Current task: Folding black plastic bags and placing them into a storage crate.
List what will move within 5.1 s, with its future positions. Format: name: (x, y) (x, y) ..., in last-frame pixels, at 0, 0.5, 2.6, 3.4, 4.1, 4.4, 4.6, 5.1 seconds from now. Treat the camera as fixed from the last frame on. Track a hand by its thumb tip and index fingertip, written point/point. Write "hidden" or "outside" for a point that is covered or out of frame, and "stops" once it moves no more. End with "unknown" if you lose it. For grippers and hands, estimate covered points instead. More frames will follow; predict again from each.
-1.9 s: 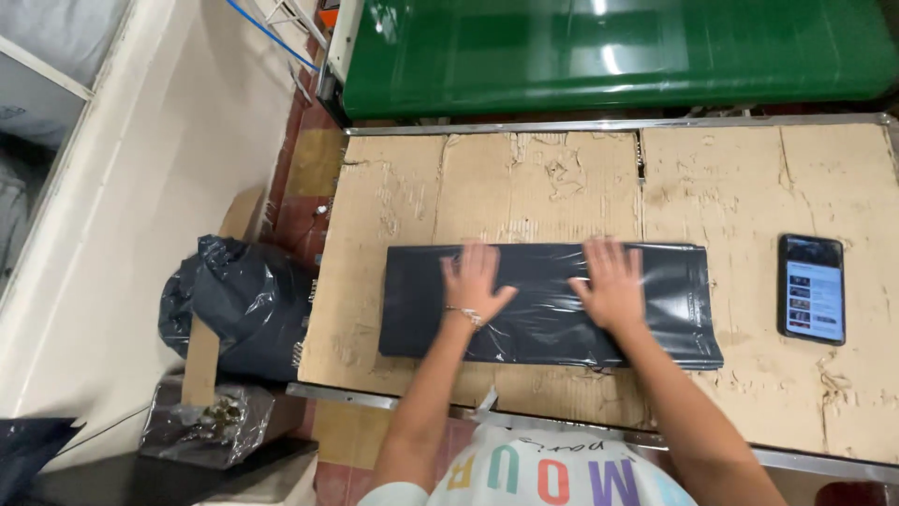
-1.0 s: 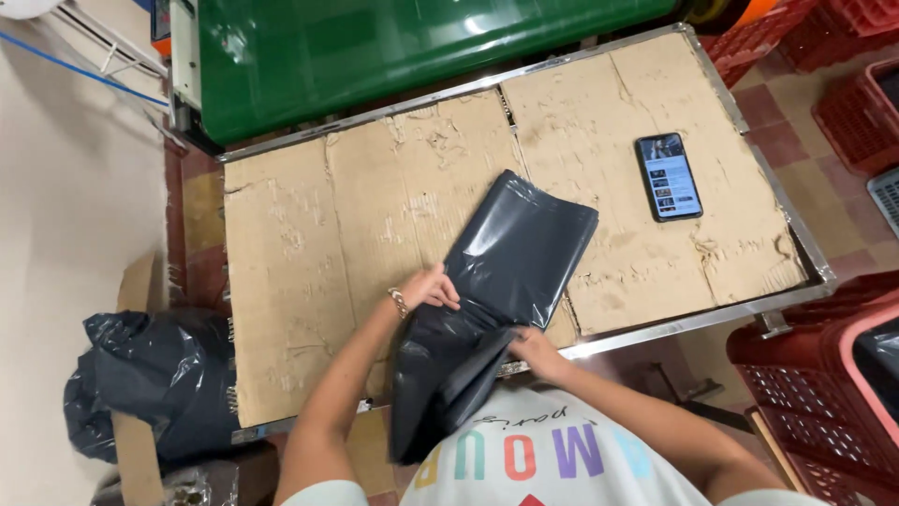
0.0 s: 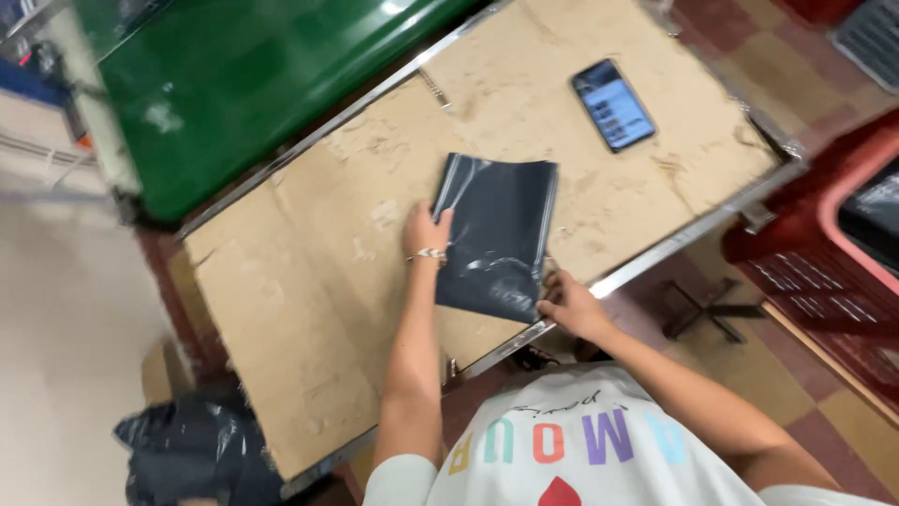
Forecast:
black plastic bag bundle: (494, 236) (756, 278) hidden hidden hidden hidden hidden hidden
left hand: (451, 210)/(433, 206) (772, 297)/(777, 295) (632, 374)/(627, 365) (401, 330)/(404, 329) (363, 300)/(366, 307) (364, 298)/(367, 306) (366, 279)/(369, 279) (338, 177)/(341, 180)
right hand: (538, 307)/(548, 288) (696, 290)/(690, 274) (725, 214)/(750, 164) (487, 224)/(493, 192) stops

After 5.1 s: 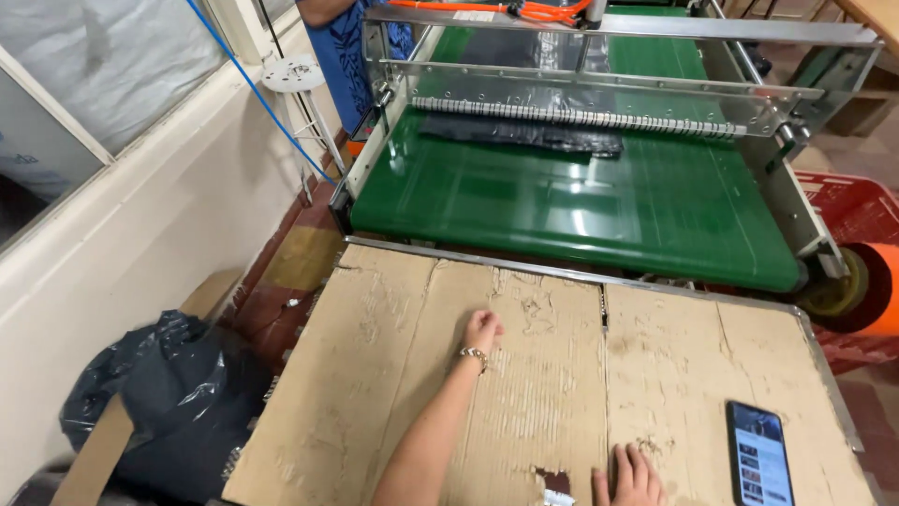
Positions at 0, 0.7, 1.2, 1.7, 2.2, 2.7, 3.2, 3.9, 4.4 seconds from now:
black plastic bag bundle: (523, 124) (508, 203) (463, 268) (439, 361) (447, 435) (429, 454) (408, 486) (497, 468) (510, 456)
left hand: (496, 311)/(495, 314) (478, 272)/(479, 281) (481, 312)/(487, 319) (448, 446)/(464, 446) outside (356, 495)/(321, 492) (339, 466)/(328, 477) (312, 460)/(289, 461) (318, 461)/(311, 466)
right hand: (596, 468)/(620, 444) (593, 480)/(619, 458) (645, 374)/(594, 366) (627, 396)/(596, 392) (656, 436)/(656, 429) (645, 505)/(665, 489) outside outside outside

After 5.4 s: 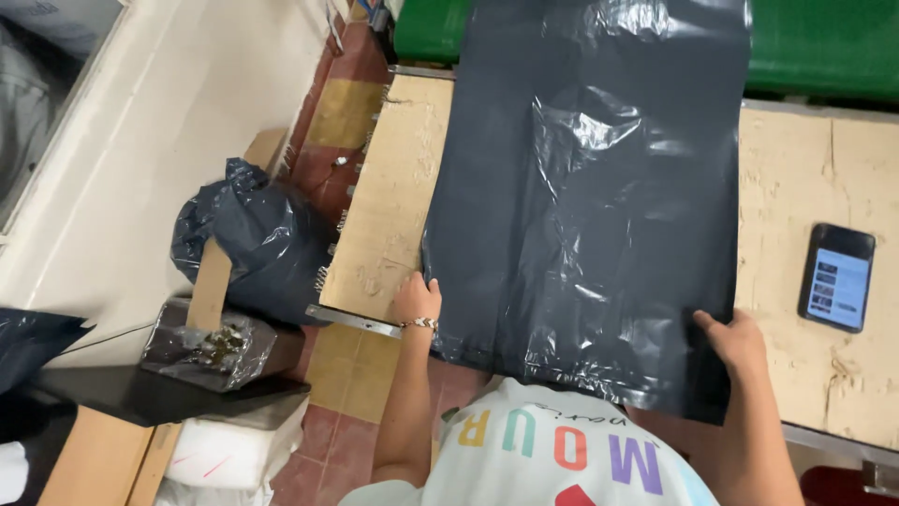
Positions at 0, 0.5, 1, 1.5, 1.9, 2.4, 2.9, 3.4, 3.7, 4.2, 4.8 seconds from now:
black plastic bag bundle: (590, 197) (595, 225) (586, 225) (586, 167) (588, 177) (581, 220) (570, 207) (578, 208) (585, 227) (580, 246) (578, 258)
left hand: (432, 280)/(422, 286) (387, 282)/(382, 259) (313, 260)/(314, 243) (429, 249)/(408, 258) (416, 266)/(414, 273) (538, 244)/(526, 222) (603, 205)/(597, 165) (581, 172)/(577, 134) (501, 158)/(478, 181) (439, 139)/(449, 123) (460, 151)/(457, 145)
right hand: (699, 315)/(716, 324) (803, 355)/(803, 330) outside (735, 287)/(738, 308) (738, 302)/(745, 318) (727, 316)/(754, 294) (701, 155)/(733, 131) (708, 113)/(720, 102) (726, 169)/(731, 154) (734, 172)/(716, 143) (697, 167)/(700, 154)

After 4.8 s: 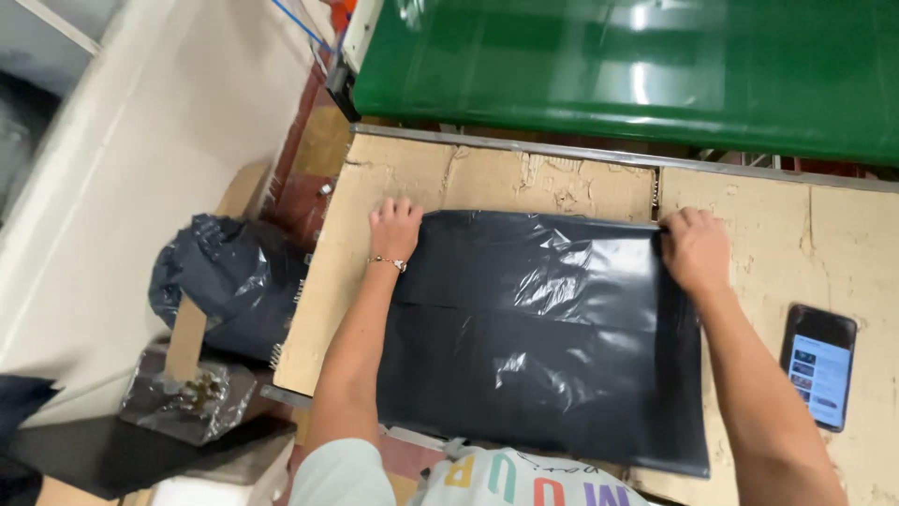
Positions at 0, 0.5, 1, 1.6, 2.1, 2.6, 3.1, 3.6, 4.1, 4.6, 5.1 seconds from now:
black plastic bag bundle: (541, 335) (549, 316) (548, 317) (552, 314) (540, 309) (557, 354) (609, 335) (606, 334) (710, 471) outside outside
left hand: (418, 220)/(414, 216) (392, 331)/(395, 336) (530, 361)/(531, 330) (537, 305)/(540, 269) (457, 367)/(446, 314) (528, 362)/(522, 358) (526, 316)/(519, 316) (567, 293)/(555, 277) (660, 465)/(661, 448) outside outside
right hand: (663, 238)/(665, 225) (701, 366)/(703, 364) (516, 362)/(525, 321) (524, 295)/(538, 258) (587, 323)/(619, 287) (519, 420)/(517, 408) (598, 407)/(601, 403) (593, 447)/(606, 440) outside/(693, 495) outside outside

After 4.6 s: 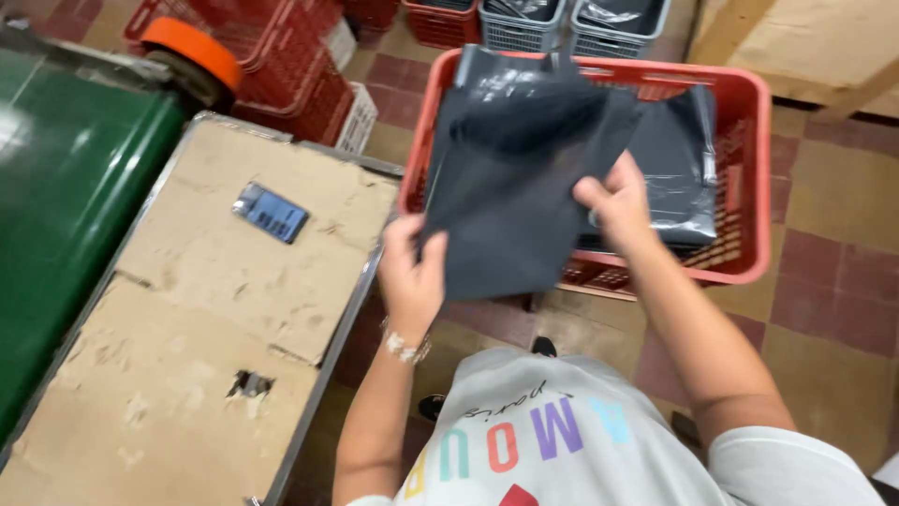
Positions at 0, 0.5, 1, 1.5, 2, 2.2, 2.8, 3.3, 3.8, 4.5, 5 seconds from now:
black plastic bag bundle: (520, 176) (651, 149) (647, 156) (640, 158) (651, 176) (609, 190) hidden hidden hidden hidden hidden
black plastic bag bundle: hidden hidden hidden hidden hidden hidden outside outside outside outside (17, 460)
left hand: (440, 232)/(420, 219) (606, 145)/(590, 133) (676, 221)/(661, 171) (668, 223)/(655, 173) (443, 309)/(452, 292) (340, 411)/(363, 386) (175, 426)/(191, 412) (39, 410)/(67, 380) (33, 440)/(65, 429) outside outside
right hand: (570, 183)/(586, 150) (705, 117)/(725, 102) (703, 128)/(730, 93) (689, 135)/(717, 101) (690, 140)/(711, 110) (587, 139)/(588, 101) (261, 367)/(249, 337) (267, 366)/(254, 334) (273, 354)/(254, 328) (239, 356)/(221, 356) (169, 286)/(179, 285)

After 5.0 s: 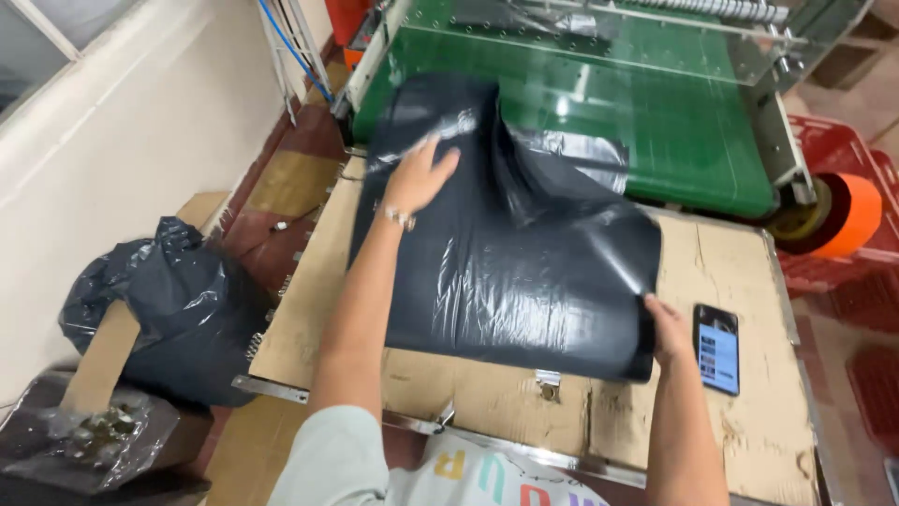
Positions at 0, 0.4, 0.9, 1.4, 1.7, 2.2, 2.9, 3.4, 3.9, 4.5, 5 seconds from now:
black plastic bag bundle: (506, 246) (504, 239) (518, 260) (522, 263) (520, 270) (527, 259) (535, 276) (535, 297) (550, 267) (530, 309) (537, 302)
left hand: (456, 154)/(438, 135) (380, 309)/(356, 309) (365, 333)/(355, 348) (484, 294)/(476, 265) (524, 273)/(521, 241) (509, 262)/(510, 234) (360, 220)/(361, 210) (427, 227)/(427, 205) (394, 219)/(397, 215) (377, 346)/(384, 353) (483, 362)/(482, 320)
right hand: (647, 295)/(642, 297) (629, 346)/(635, 360) (641, 394)/(644, 406) (610, 331)/(629, 327) (602, 235)/(634, 224) (608, 208)/(617, 204) (656, 279)/(638, 265) (600, 257)/(608, 236) (660, 263)/(664, 265) (639, 397)/(628, 389) (497, 362)/(509, 319)

